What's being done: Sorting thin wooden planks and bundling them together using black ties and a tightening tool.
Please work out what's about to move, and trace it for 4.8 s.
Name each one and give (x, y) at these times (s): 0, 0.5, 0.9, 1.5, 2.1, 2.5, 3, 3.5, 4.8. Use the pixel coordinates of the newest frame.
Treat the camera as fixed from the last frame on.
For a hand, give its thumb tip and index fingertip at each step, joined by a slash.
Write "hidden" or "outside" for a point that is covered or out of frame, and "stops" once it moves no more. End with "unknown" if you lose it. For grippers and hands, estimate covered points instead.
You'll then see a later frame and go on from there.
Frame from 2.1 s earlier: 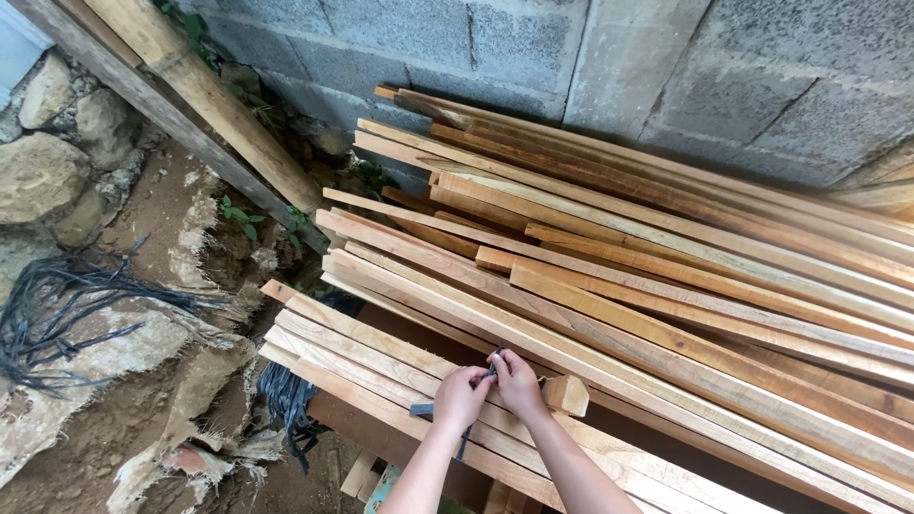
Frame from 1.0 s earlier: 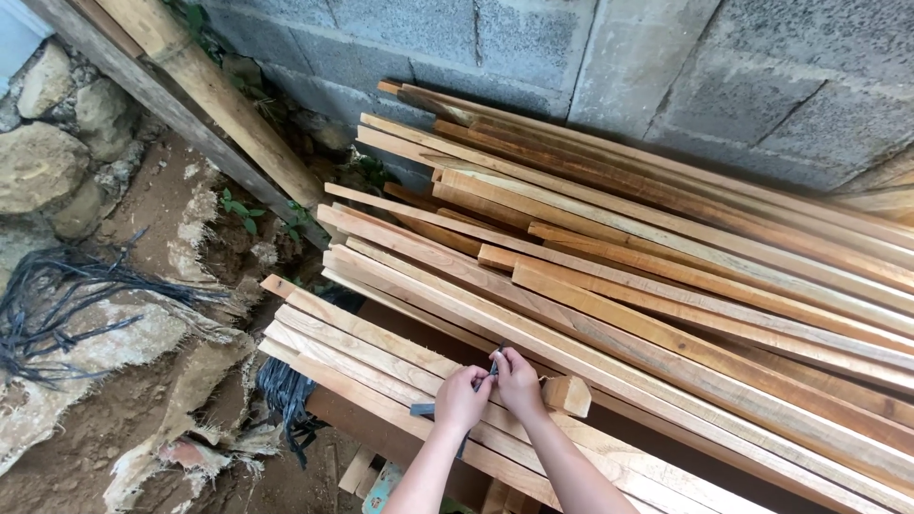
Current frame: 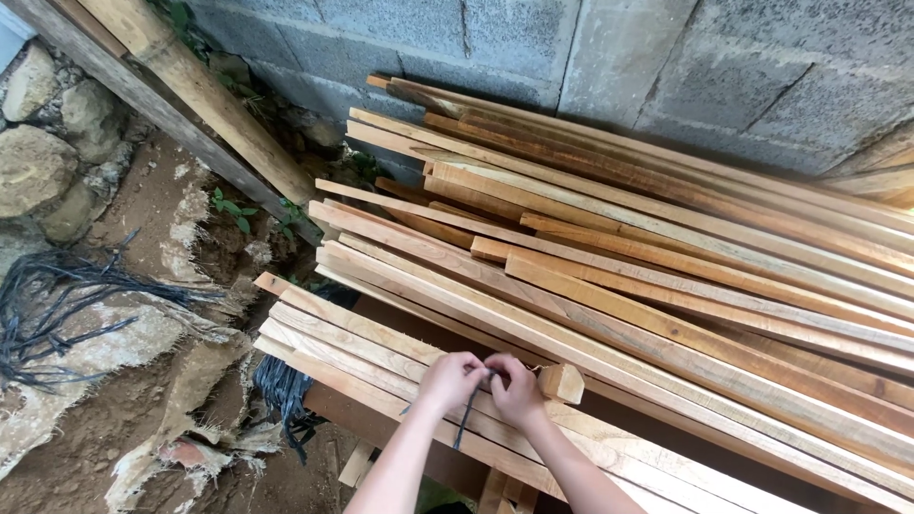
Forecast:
left hand: (487, 372)/(481, 371) (480, 367)/(476, 375) (472, 385)/(472, 399) (472, 396)/(469, 413) (474, 380)/(466, 396) (485, 371)/(473, 385) (484, 389)/(477, 405) (479, 375)/(481, 399) (468, 388)/(476, 405)
right hand: (496, 375)/(491, 366) (491, 374)/(480, 362) (494, 345)/(494, 355) (495, 340)/(491, 354) (491, 363)/(493, 370) (492, 353)/(489, 361) (492, 357)/(489, 365) (486, 357)/(493, 355) (490, 348)/(500, 352)

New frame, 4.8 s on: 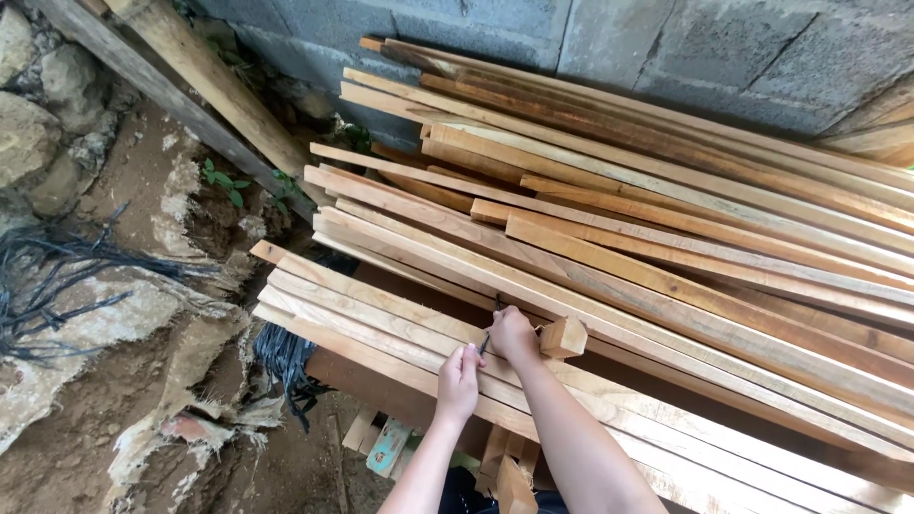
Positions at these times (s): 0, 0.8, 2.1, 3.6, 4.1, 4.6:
black plastic tie: (483, 347) (475, 365) (482, 356) stops
left hand: (473, 346)/(480, 363) (454, 365)/(444, 383) (475, 359)/(476, 376) (481, 364)/(479, 387) (471, 355)/(476, 374) (478, 359)/(480, 379)
right hand: (492, 311)/(502, 315) (486, 327)/(487, 336) (489, 323)/(481, 332) (481, 347)/(480, 349) (487, 326)/(482, 332) (487, 336)/(479, 340)

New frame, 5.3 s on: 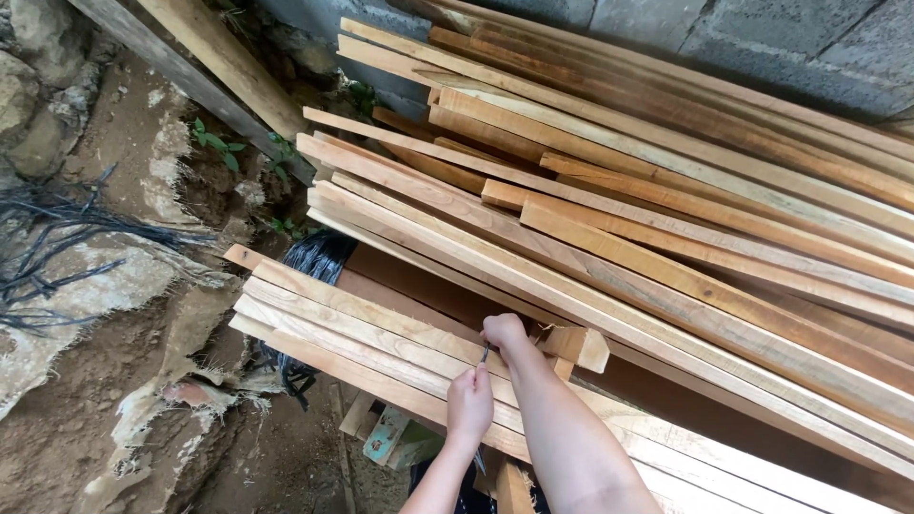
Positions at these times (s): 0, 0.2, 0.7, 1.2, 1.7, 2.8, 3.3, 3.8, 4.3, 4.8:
black plastic tie: (484, 356) (484, 357) (486, 361) (491, 355) (489, 351) (485, 340) (487, 342) (488, 340) (494, 340) (487, 346)
left hand: (483, 365)/(482, 393) (481, 367)/(482, 395) (487, 370)/(489, 391) (489, 368)/(490, 390) (485, 367)/(487, 383) (479, 340)/(480, 322) (482, 336)/(477, 338) (482, 330)/(476, 331) (488, 333)/(484, 330) (467, 322)/(464, 321)
right hand: (489, 327)/(482, 335) (489, 325)/(482, 333) (487, 333)/(488, 344) (497, 321)/(490, 330) (493, 325)/(487, 334) (483, 327)/(480, 340) (488, 323)/(485, 336) (488, 335)/(485, 323) (480, 340)/(488, 350) (500, 366)/(511, 373)

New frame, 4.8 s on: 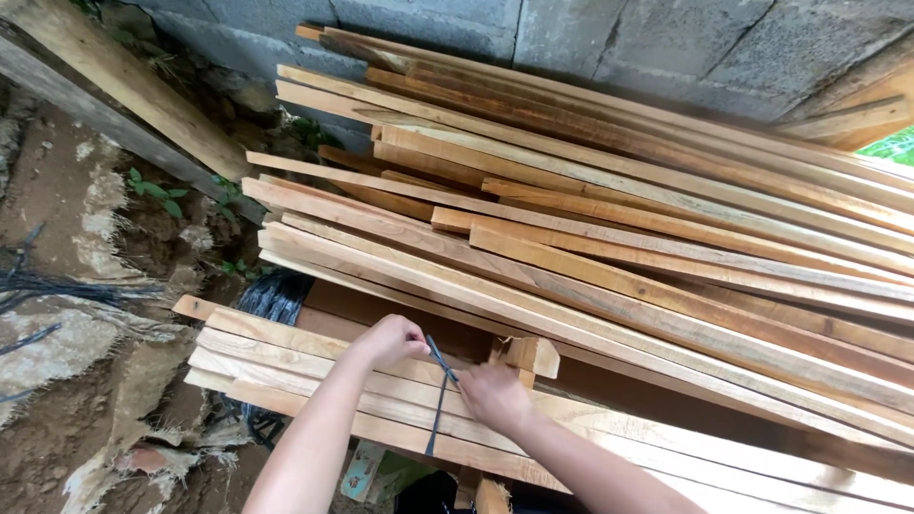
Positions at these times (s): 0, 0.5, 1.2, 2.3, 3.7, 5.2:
left hand: (427, 351)/(424, 350) (434, 355)/(423, 352) (455, 361)/(452, 363) (403, 412)/(340, 433) (419, 407)/(431, 415) (451, 368)/(449, 363)
right hand: (462, 388)/(474, 393) (451, 383)/(461, 374) (454, 332)/(449, 345) (443, 369)/(462, 354) (423, 397)/(449, 360) (453, 332)/(450, 347)

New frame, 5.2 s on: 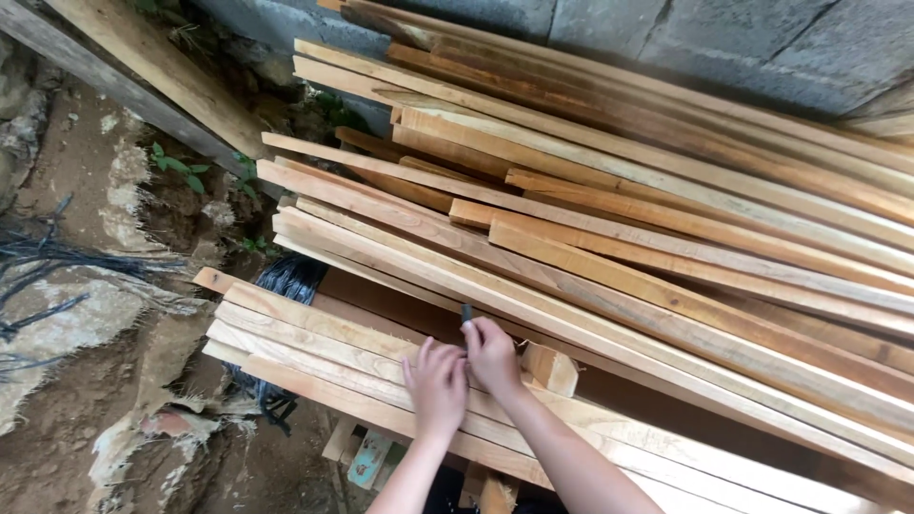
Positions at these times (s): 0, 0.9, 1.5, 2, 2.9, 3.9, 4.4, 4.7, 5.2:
bundle of thin wooden planks: (488, 420) (493, 413) (494, 402) (509, 392) (509, 392) (509, 392) (509, 392) (610, 436) (651, 462)
black plastic tie: hidden hidden hidden hidden hidden (382, 385) (614, 441) (634, 474) (641, 483)
left hand: (466, 366)/(464, 360) (387, 409)/(412, 402) (392, 397)/(410, 399) (343, 438)/(359, 440) (248, 377)/(256, 366) (298, 392)/(286, 380) (461, 444)/(456, 417) (505, 452)/(497, 409) (511, 429)/(495, 389)
right hand: (470, 327)/(466, 342) (434, 384)/(471, 371) (431, 375)/(473, 338) (320, 419)/(332, 395) (293, 358)/(304, 362) (399, 411)/(401, 410) (608, 457)/(603, 448) (635, 492)/(646, 465) (636, 495)/(638, 465)

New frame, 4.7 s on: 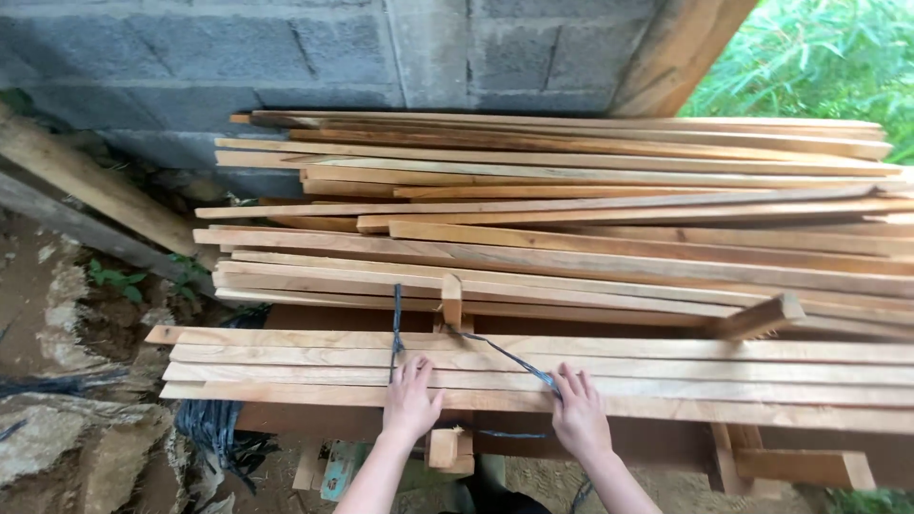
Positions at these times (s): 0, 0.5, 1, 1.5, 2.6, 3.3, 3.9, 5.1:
bundle of thin wooden planks: (536, 374) (568, 378) (598, 381) (628, 386) (641, 395) (630, 392) (688, 391) (649, 392)
black plastic tie: (551, 383) (558, 388) (689, 428) (705, 410) (739, 432) (716, 432) (728, 438) (720, 435)
left hand: (442, 394)/(428, 363) (447, 380)/(429, 359) (633, 384)/(606, 351) (690, 345)/(661, 354) (681, 449)/(689, 361) (726, 410)/(690, 352) (741, 360)/(691, 373) (702, 440)/(710, 358)
right hand: (555, 395)/(558, 374) (556, 398)/(553, 377) (680, 428)/(665, 435) (695, 396)/(666, 405) (727, 403)/(690, 411) (713, 409)/(686, 420) (737, 423)/(701, 422) (703, 438)/(688, 444)

